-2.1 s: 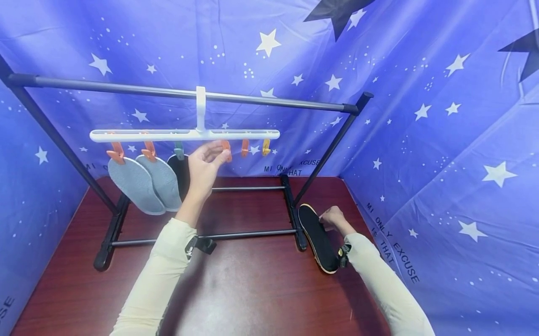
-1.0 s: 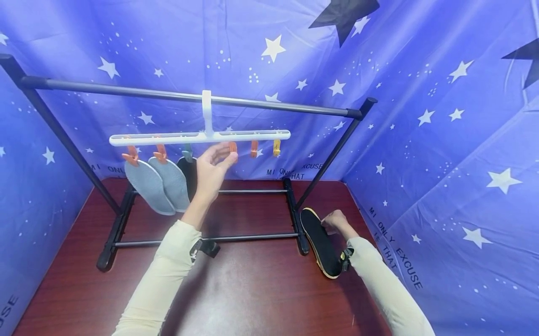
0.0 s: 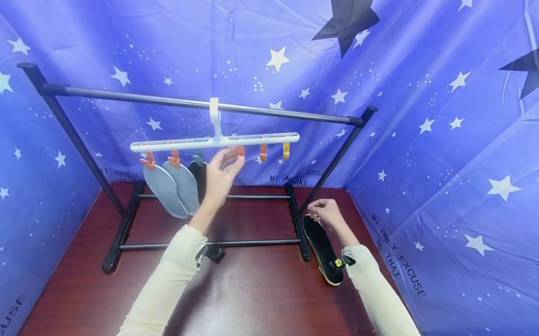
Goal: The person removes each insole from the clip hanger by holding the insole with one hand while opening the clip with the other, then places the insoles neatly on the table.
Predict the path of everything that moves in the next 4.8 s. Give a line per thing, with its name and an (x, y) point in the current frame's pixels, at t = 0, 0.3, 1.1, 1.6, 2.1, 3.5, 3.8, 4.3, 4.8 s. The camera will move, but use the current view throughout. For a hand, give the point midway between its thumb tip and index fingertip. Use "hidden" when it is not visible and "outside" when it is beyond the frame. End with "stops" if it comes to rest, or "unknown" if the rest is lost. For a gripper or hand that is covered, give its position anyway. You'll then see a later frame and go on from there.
black insole: (200, 181) (200, 181) (200, 181) (200, 181) (199, 193) (211, 192) stops
left hand: (247, 153) (239, 157) (205, 155) (206, 155) (201, 150) (205, 151) stops
right hand: (316, 209) (296, 196) (236, 182) (225, 183) (220, 185) (226, 185) stops

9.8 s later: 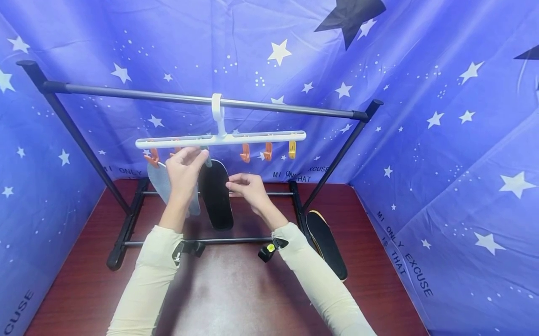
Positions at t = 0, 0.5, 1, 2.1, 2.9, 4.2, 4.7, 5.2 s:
black insole: (216, 194) (217, 195) (219, 196) (237, 198) (257, 197) (302, 205) (314, 210) (321, 215)
right hand: (233, 183) (233, 184) (235, 186) (255, 189) (275, 188) (322, 194) (332, 200) (337, 203)

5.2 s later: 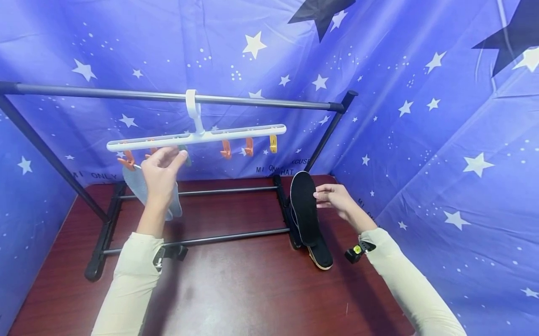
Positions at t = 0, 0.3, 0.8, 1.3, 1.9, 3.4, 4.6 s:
black insole: (304, 207) (308, 211) (312, 219) (312, 224) (312, 229) (313, 237) (312, 237)
right hand: (320, 195) (323, 199) (326, 205) (324, 208) (325, 213) (320, 219) (320, 221)

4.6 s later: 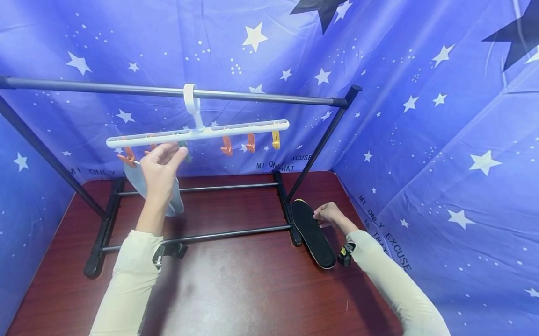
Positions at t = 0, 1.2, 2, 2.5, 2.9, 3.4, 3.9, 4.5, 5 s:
right hand: (321, 218) (323, 222) (326, 224) (327, 221) (327, 221) (328, 220) (327, 219) (329, 216) (320, 199)

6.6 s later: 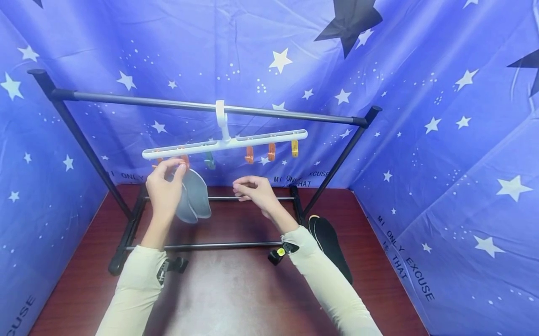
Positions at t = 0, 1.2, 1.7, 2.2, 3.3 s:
gray insole: (195, 193) (197, 200) (199, 203) (202, 204) (205, 204)
right hand: (240, 185) (211, 193) stops

